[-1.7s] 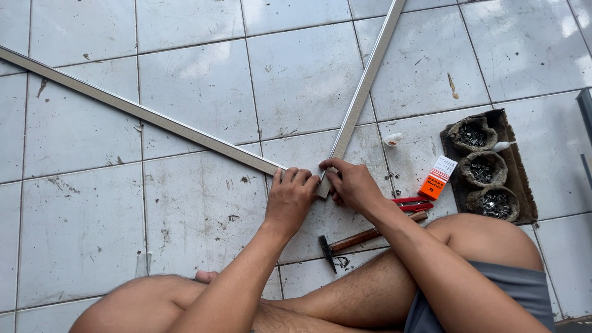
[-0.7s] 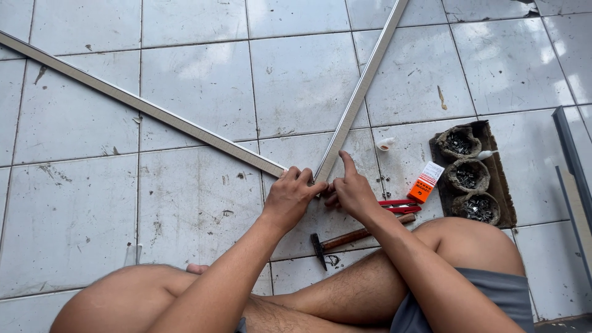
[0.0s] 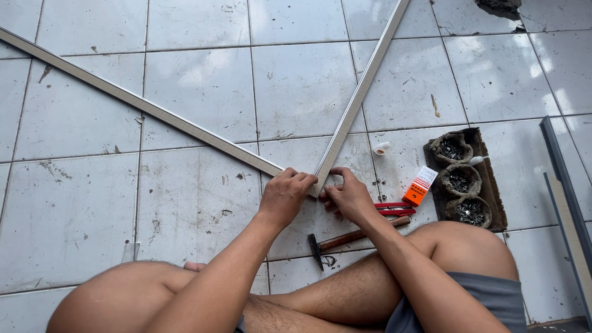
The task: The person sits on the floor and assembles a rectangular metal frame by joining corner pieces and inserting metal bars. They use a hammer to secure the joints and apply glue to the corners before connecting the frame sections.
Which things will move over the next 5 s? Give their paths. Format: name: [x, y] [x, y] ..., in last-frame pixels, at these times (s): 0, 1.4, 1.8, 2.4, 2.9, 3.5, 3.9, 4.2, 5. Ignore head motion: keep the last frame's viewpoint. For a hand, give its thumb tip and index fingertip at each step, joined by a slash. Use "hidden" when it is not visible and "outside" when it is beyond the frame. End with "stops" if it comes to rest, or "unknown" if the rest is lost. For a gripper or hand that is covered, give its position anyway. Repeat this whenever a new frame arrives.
small white glue bottle: [380, 149] [380, 149] [380, 149] [380, 149] [341, 201] [333, 203] [332, 203] [331, 202] [367, 176]
left hand: [302, 192]/[311, 185] [307, 189]/[321, 184] [308, 189]/[322, 189] [306, 192]/[320, 192] stops
right hand: [326, 188]/[331, 172] [328, 188]/[330, 179] [327, 194]/[328, 187] [381, 160]/[400, 140] [337, 207]/[339, 203] [330, 208]/[333, 207] [328, 208]/[333, 206] [328, 208]/[333, 208] [365, 184]/[367, 175]

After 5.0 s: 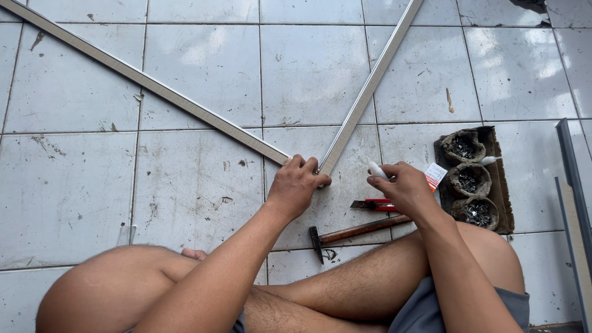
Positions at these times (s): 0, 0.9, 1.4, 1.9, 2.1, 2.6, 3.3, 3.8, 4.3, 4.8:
short beige metal frame bar: [374, 80] [375, 78] [374, 77] [374, 77] [374, 77] [374, 77] [376, 76] [375, 76] [379, 74] [397, 75]
small white glue bottle: [377, 171] [384, 153] stops
left hand: [311, 182]/[324, 184] [311, 181]/[325, 183] [312, 183]/[324, 184] [313, 183]/[324, 184] [311, 182]/[325, 184] [311, 183]/[324, 184] [313, 182]/[324, 184] [323, 184]/[325, 183] [314, 181]/[312, 165] [323, 194]/[320, 176]
right hand: [375, 179]/[377, 169] [345, 185]/[347, 182] [329, 213]/[324, 192] [327, 216]/[323, 191] [327, 215]/[325, 204] [328, 213]/[324, 190] [330, 204]/[328, 204] [337, 191]/[342, 204] [344, 175]/[342, 184] [350, 154]/[339, 159]

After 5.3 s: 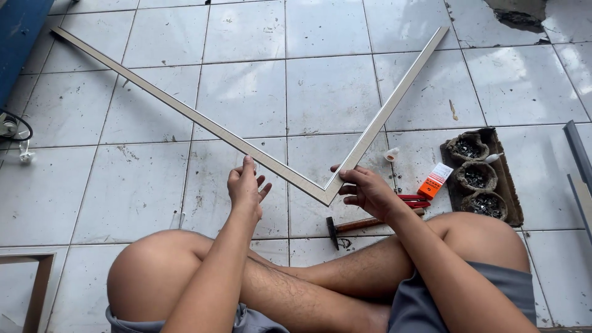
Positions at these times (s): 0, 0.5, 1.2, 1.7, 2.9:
long beige metal frame bar: [183, 109] [185, 104] [186, 102] [204, 76] [273, 78]
short beige metal frame bar: [392, 104] [389, 97] [392, 94] [431, 84] [429, 67]
left hand: [248, 157]/[252, 168] [303, 168]/[302, 171] [285, 166]/[267, 161] [292, 164]/[278, 154] [348, 185]/[346, 153]
right hand: [340, 174]/[334, 170] [339, 169]/[332, 165] [338, 169]/[335, 166] [341, 172]/[342, 171] [344, 180]/[345, 176]

